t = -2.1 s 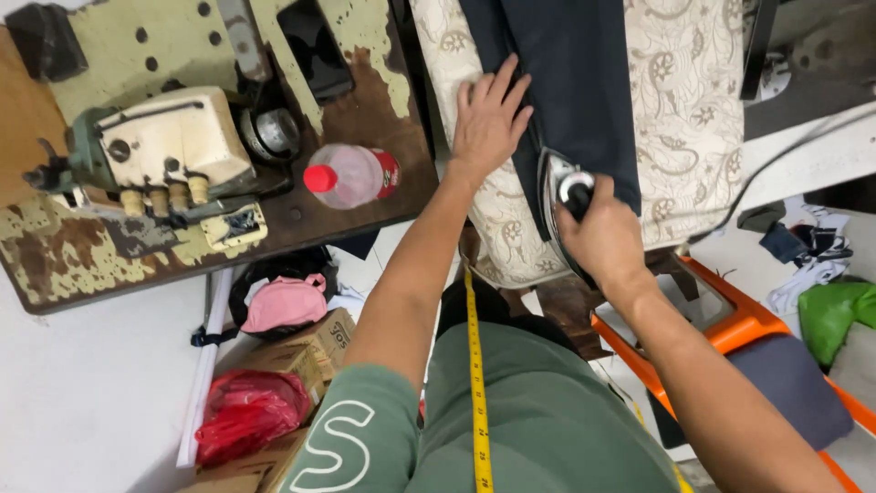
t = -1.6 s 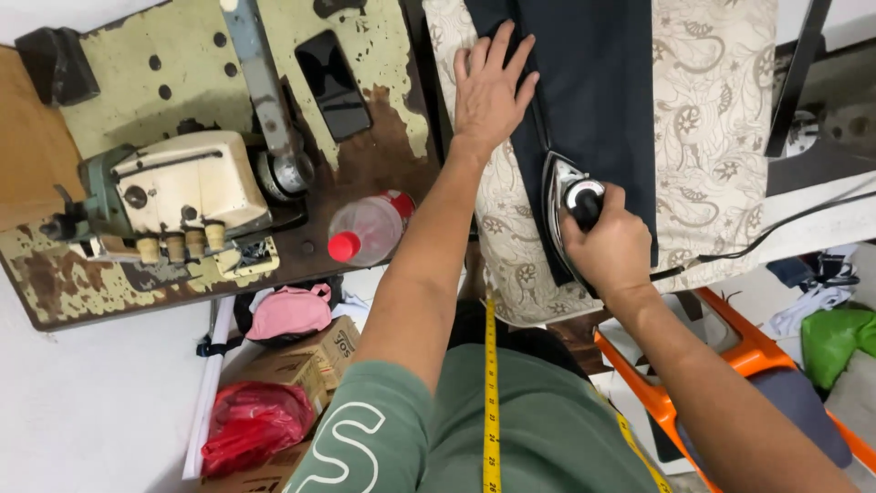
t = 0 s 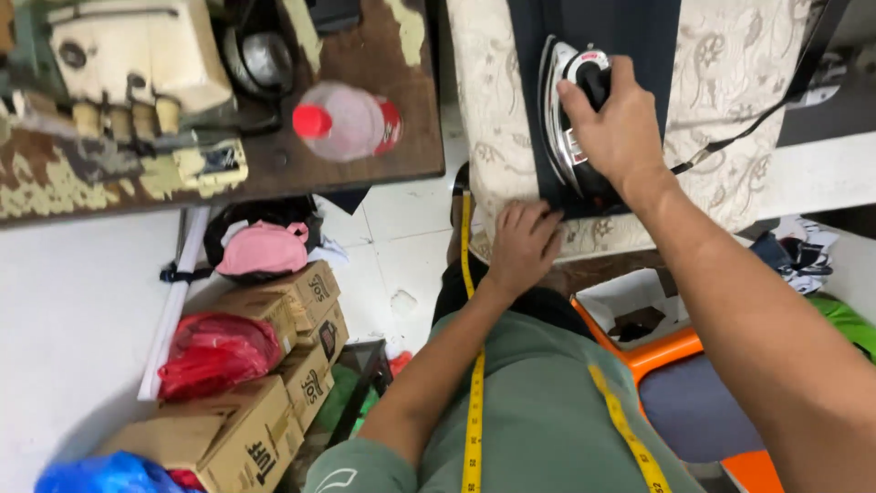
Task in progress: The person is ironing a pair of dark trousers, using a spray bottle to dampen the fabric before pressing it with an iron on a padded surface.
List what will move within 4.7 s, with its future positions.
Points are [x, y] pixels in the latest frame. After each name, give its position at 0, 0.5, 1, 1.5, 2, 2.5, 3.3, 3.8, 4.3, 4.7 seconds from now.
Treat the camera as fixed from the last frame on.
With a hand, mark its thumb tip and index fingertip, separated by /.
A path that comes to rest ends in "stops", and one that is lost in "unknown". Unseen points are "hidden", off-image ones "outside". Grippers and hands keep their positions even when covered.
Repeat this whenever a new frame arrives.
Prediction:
electric clothes iron: [580, 123] [582, 155] [585, 100] outside outside [586, 210] [590, 190] [583, 128] outside outside
dark trousers: [609, 41] outside stops
left hand: [560, 228]/[559, 216] [593, 213]/[591, 177] [638, 162]/[659, 124] [618, 31]/outside [607, 24]/outside [624, 279]/[648, 241] [637, 250]/[659, 213] [625, 183]/[650, 143] [608, 11]/outside outside
right hand: [565, 82]/[597, 81] [577, 137]/[602, 122] [580, 127]/[596, 94] [588, 19]/outside [579, 54]/[579, 30] [601, 223]/[602, 196] [600, 179]/[605, 169] [580, 121]/[585, 122] outside/[574, 8] outside

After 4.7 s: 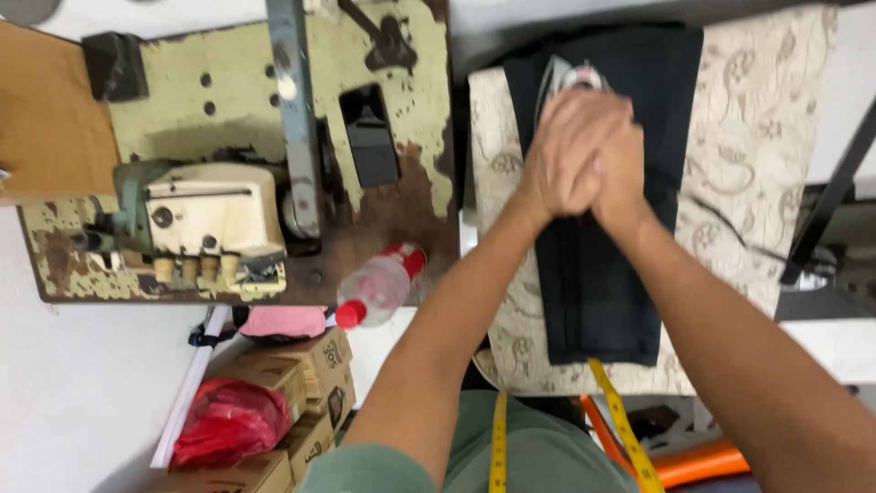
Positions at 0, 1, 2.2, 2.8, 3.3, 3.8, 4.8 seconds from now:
electric clothes iron: [575, 110] [588, 244] [562, 271] [626, 336] [623, 331] [587, 322] [817, 488]
long metal ruler: [838, 185] [838, 185] [825, 129] [842, 95] [841, 100] outside [557, 259]
left hand: [601, 158]/[626, 111] [612, 290]/[638, 250] [814, 155]/[814, 128] [871, 89]/[849, 4] outside/[847, 18] outside [573, 229]/[545, 204]
right hand: [579, 124]/[575, 113] [582, 262]/[579, 240] [514, 372]/[522, 365] [545, 331]/[578, 299] [555, 329]/[563, 331] [555, 314]/[572, 304] [860, 483]/outside

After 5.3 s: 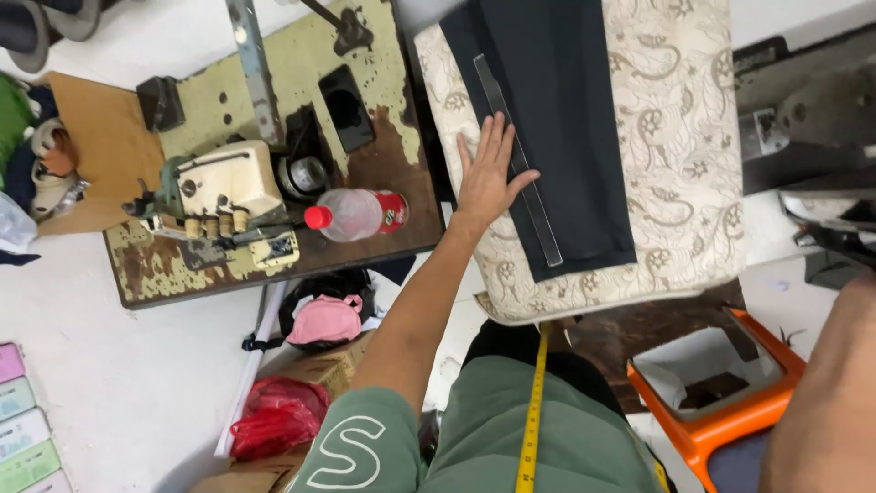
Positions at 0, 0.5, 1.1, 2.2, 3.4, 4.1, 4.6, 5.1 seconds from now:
electric clothes iron: [811, 276] [818, 232] [857, 250] stops
dark trousers: [554, 130] [554, 130] [554, 130] [554, 130] [559, 154] [572, 154] [580, 145] [579, 149]
long metal ruler: [517, 160] [527, 215] [496, 165] [509, 158] [697, 81] stops
left hand: [539, 171]/[513, 124] [545, 230]/[525, 183] [527, 150]/[516, 144] [568, 101]/[552, 66] [560, 332]/[549, 344] [489, 143]/[493, 114] [476, 74]/[474, 93] [470, 68]/[466, 66]

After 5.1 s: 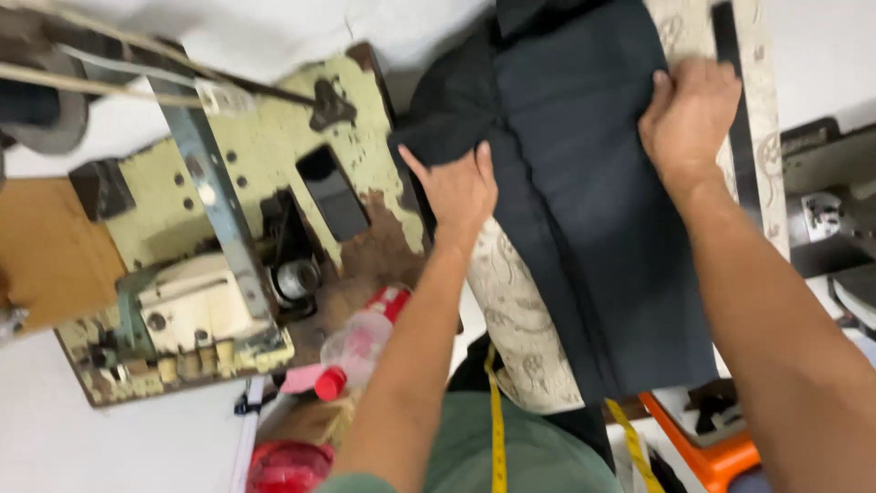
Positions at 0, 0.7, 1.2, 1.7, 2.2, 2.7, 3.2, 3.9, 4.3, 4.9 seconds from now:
electric clothes iron: [856, 301] [856, 301] [660, 382] [577, 271] [551, 223] [560, 228] [538, 171] [547, 178] [534, 174] [540, 165]
dark trousers: [595, 199] [551, 193] [593, 199] [600, 176] [601, 150] [594, 155] [599, 131] [615, 164] [609, 156] [622, 148]
left hand: [485, 145]/[475, 133] [469, 147]/[464, 143] [483, 146]/[474, 139] [486, 134]/[477, 163] [482, 58]/[467, 36] [481, 56]/[467, 67] [449, 78]/[449, 64] [483, 170]/[468, 135] [475, 54]/[448, 43] [491, 42]/[478, 50]
right hand: [661, 76]/[674, 86] outside [658, 417]/[689, 371] [566, 280]/[594, 242] [538, 226]/[566, 190] [537, 225]/[571, 194] [509, 156]/[545, 126] [658, 33]/[670, 52] [504, 140]/[529, 113] [498, 133]/[533, 106]

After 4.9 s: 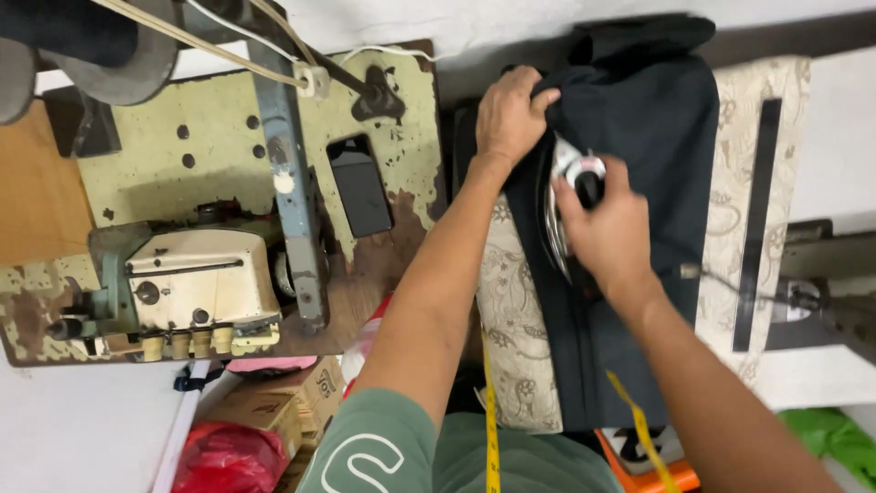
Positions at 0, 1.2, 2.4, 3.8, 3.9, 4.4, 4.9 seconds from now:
electric clothes iron: [578, 212] [575, 264] [578, 225] [583, 216] [581, 206] [597, 381] [580, 229]
dark trousers: [637, 205] [621, 213] [627, 202] [637, 194] [644, 206] [617, 221] [635, 193]
left hand: [558, 86]/[537, 87] [543, 95]/[535, 75] [547, 89]/[530, 88] stops
right hand: [560, 181]/[595, 162] [562, 253]/[591, 240] [562, 197]/[599, 191] [568, 189]/[604, 190] [566, 177]/[605, 177] [586, 389]/[622, 368] [565, 200]/[600, 191]

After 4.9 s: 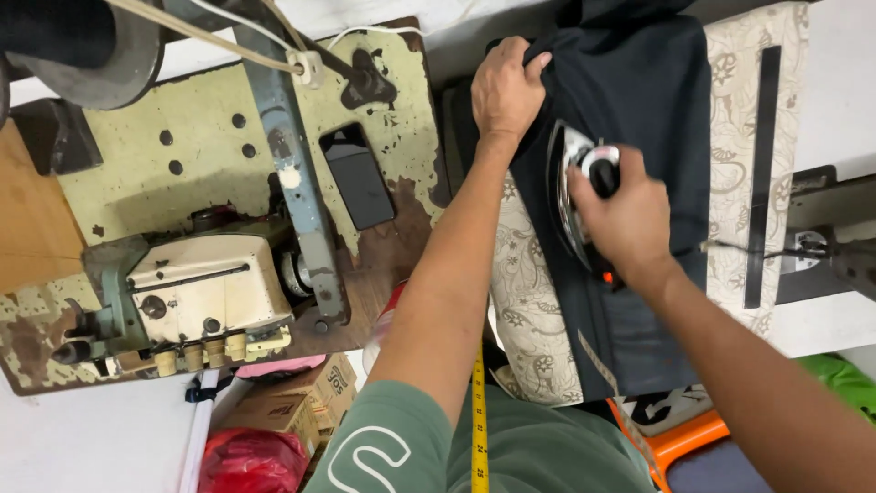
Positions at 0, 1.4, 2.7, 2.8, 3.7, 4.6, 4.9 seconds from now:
electric clothes iron: [587, 199] [588, 179] [590, 178] [589, 178] outside outside outside
dark trousers: [637, 157] [632, 178] [646, 178] [650, 183] [708, 255] stops
long metal ruler: [761, 178] [761, 178] [761, 178] [761, 178] [760, 185] [591, 237] [597, 235]
left hand: [544, 53]/[525, 59] [547, 57]/[533, 43] [547, 55]/[528, 38] [546, 56]/[527, 41] [779, 193]/[722, 157] [580, 222]/[577, 236] [583, 196]/[560, 192]
right hand: [574, 171]/[608, 158] [571, 143]/[604, 132] [571, 140]/[602, 132] [573, 141]/[603, 133] outside outside [748, 394]/[784, 368]

